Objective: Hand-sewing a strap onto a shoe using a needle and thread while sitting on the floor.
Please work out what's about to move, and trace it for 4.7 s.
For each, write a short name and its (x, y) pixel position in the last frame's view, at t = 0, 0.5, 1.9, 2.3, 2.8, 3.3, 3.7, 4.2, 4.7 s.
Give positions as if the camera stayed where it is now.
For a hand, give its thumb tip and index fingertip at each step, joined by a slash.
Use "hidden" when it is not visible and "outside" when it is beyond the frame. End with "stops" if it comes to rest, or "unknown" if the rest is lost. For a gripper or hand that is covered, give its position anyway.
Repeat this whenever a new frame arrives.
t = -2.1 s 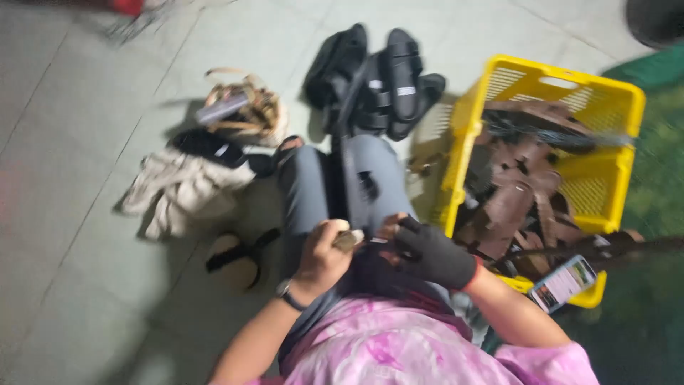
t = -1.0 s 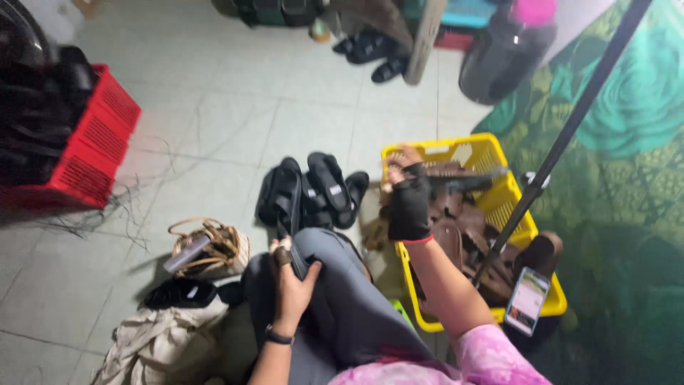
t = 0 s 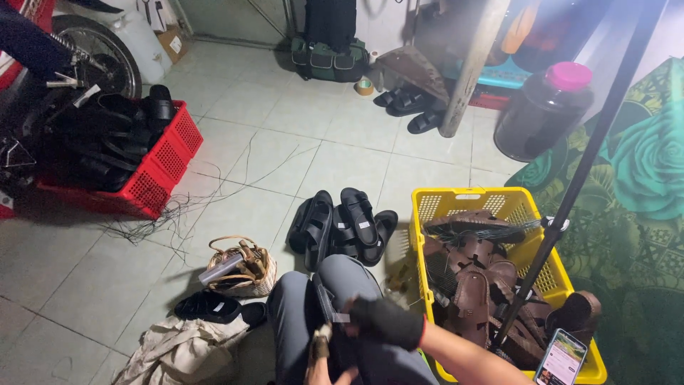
sewing awl needle: (340, 318) (350, 346) (360, 331) (344, 351) (346, 349) (346, 355) (350, 354) (340, 351) (356, 360)
left hand: (357, 370)/(326, 326) (357, 377)/(325, 371) (269, 351)/(252, 361) (351, 372)/(324, 328) (348, 367)/(328, 333) (354, 367)/(331, 331) (325, 364)/(334, 357) (346, 357)/(337, 349) (345, 365)/(337, 373)
right hand: (347, 332)/(343, 318) (352, 363)/(342, 346) (372, 343)/(359, 329) (366, 357)/(342, 343) (368, 357)/(351, 344) (366, 374)/(348, 349) (359, 368)/(353, 351) (367, 357)/(344, 345) (375, 364)/(367, 355)

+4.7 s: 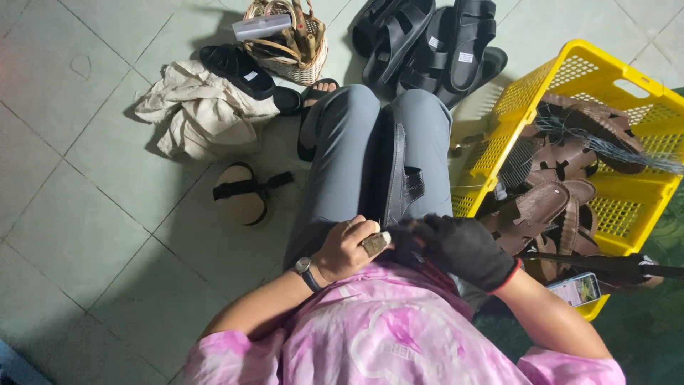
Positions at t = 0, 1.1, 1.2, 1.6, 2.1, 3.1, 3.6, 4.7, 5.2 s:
sewing awl needle: (400, 231) (400, 237) (390, 242) (410, 209) (394, 211) (394, 211) (395, 210) (391, 212) (420, 223)
left hand: (392, 239)/(379, 241) (372, 125)/(396, 140) (375, 110)/(393, 126) (316, 122)/(301, 108) (395, 238)/(385, 171) (396, 241)/(389, 183) (395, 238)/(387, 181) (369, 224)/(366, 201) (406, 223)/(394, 220)
right hand: (419, 246)/(415, 233) (388, 250)/(396, 210) (389, 243)/(392, 209) (421, 234)/(413, 209) (413, 233)/(398, 205) (404, 229)/(401, 201) (417, 234)/(402, 207) (406, 235)/(402, 207) (451, 245)/(432, 221)

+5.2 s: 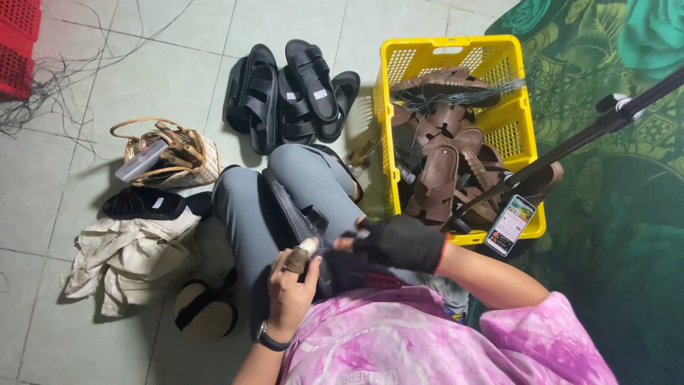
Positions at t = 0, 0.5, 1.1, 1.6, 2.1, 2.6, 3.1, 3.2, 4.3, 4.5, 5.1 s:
sewing awl needle: (327, 250) (317, 258) (312, 244) (326, 238) (304, 243) (303, 249) (304, 243) (304, 244) (330, 229) (322, 261) (320, 253)
thin sewing thread: hidden hidden hidden (275, 240) (273, 250) hidden hidden hidden (321, 232) (320, 248) (295, 245)
left hand: (318, 256)/(307, 260) (314, 267)/(304, 280) (302, 265)/(292, 279) (246, 188)/(273, 197) (255, 225)/(228, 205) (319, 269)/(277, 219) (319, 266)/(285, 223) (320, 267)/(282, 220) (313, 249)/(299, 235) (309, 254)/(300, 264) (307, 270)/(280, 252)
right hand: (364, 250)/(333, 243) (338, 263)/(332, 257) (330, 264)/(306, 227) (317, 253)/(313, 252) (330, 256)/(306, 237) (326, 252)/(305, 242) (332, 264)/(312, 234) (334, 262)/(315, 235) (357, 251)/(342, 243) (347, 261)/(337, 257) (398, 159)/(395, 156)

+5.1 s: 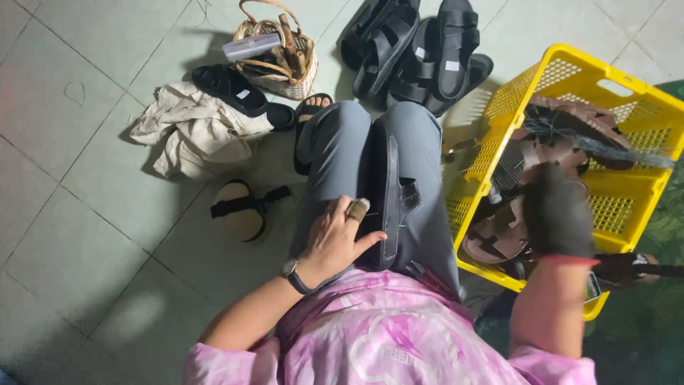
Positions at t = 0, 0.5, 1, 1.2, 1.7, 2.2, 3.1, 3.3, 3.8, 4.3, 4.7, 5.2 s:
sewing awl needle: (403, 230) (404, 223) (411, 201) (397, 208) (392, 209) (392, 208) (392, 207) (407, 208) (405, 239) (408, 216) (418, 213) (421, 213)
thin sewing thread: (394, 212) (379, 198) (368, 187) (369, 194) hidden hidden hidden (405, 213) (417, 212) (415, 215) (413, 217) (410, 220)
left hand: (384, 239)/(365, 207) (367, 155)/(388, 165) (348, 114)/(356, 133) (342, 145)/(338, 138) (391, 231)/(379, 174) (398, 236)/(392, 172) (382, 207)/(372, 204) (401, 217)/(384, 189) (391, 220)/(382, 226) (397, 197)/(391, 181) (401, 218)/(390, 220) (405, 208)/(396, 202)
right hand: (536, 184)/(532, 178) (411, 236)/(406, 228) (409, 226)/(408, 208) (416, 233)/(405, 202) (417, 232)/(399, 204) (410, 233)/(400, 204) (419, 231)/(407, 209) (436, 240)/(431, 217) (422, 250)/(415, 239) (415, 234)/(413, 227) (416, 222)/(416, 205) (412, 235)/(410, 226)

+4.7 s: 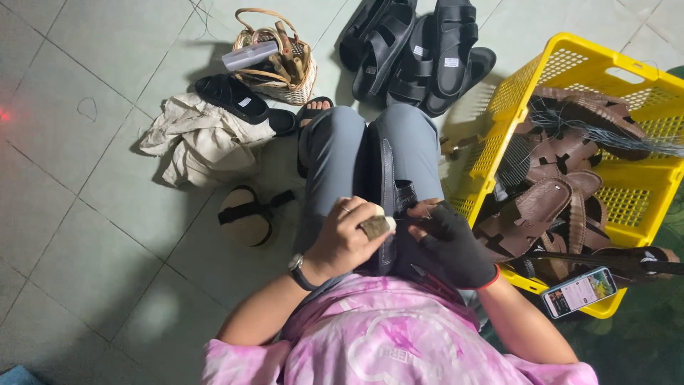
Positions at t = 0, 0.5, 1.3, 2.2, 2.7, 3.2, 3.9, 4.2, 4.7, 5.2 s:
sewing awl needle: (410, 219) (414, 219) (411, 222) (403, 224) (399, 221) (410, 213) (394, 225) (405, 244) (412, 207) (400, 226)
thin sewing thread: (404, 224) (400, 228) hidden hidden hidden hidden (390, 231) (385, 224) (375, 212) (365, 198)
left hand: (391, 226)/(380, 229) (394, 216)/(386, 210) (365, 199)/(357, 188) (391, 234)/(385, 208) (392, 231)/(387, 222) (398, 226)/(387, 227) (383, 232)/(375, 232) (384, 234)/(377, 233) (375, 223)/(370, 231) (361, 135)/(383, 148)
right hand: (409, 228)/(408, 211) (406, 242)/(404, 233) (403, 235)/(411, 219) (400, 237)/(411, 248) (395, 239)/(405, 228) (409, 243)/(417, 228) (412, 250)/(411, 233) (431, 238)/(434, 227) (412, 232)/(417, 207) (407, 236)/(394, 226)

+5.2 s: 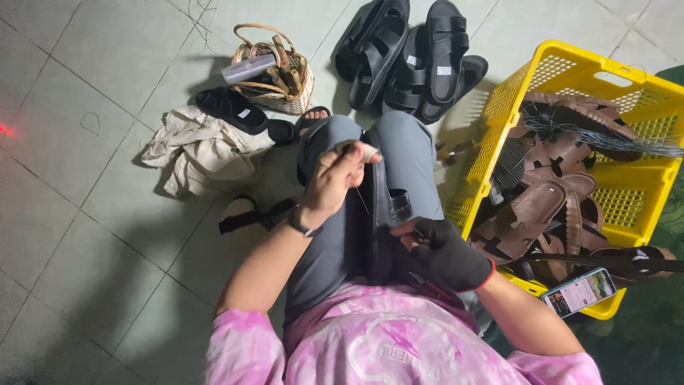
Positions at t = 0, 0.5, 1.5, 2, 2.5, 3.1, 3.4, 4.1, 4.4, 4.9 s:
sewing awl needle: (398, 228) (401, 200) (384, 213) (385, 214) (381, 222) (379, 232) (414, 228) (405, 215) (401, 211) (418, 238)
thin sewing thread: (362, 201) (356, 197) hidden hidden hidden hidden (409, 230) (389, 225) (380, 222) (365, 218)
left hand: (357, 140)/(378, 152) (318, 122)/(327, 135) (383, 240)/(367, 176) (389, 241)/(375, 176) (379, 241)/(359, 232) (371, 240)/(365, 217) (396, 240)/(385, 226) (387, 263)/(370, 237) (378, 244)/(356, 249) (355, 177)/(377, 195)
right hand: (404, 238)/(392, 228) (411, 225)/(411, 199) (413, 234)/(396, 213) (407, 233)/(389, 210) (397, 248)/(400, 231) (400, 254)/(398, 230) (424, 266)/(402, 240) (527, 180)/(539, 179) (416, 243)/(405, 198) (411, 247)/(399, 238)

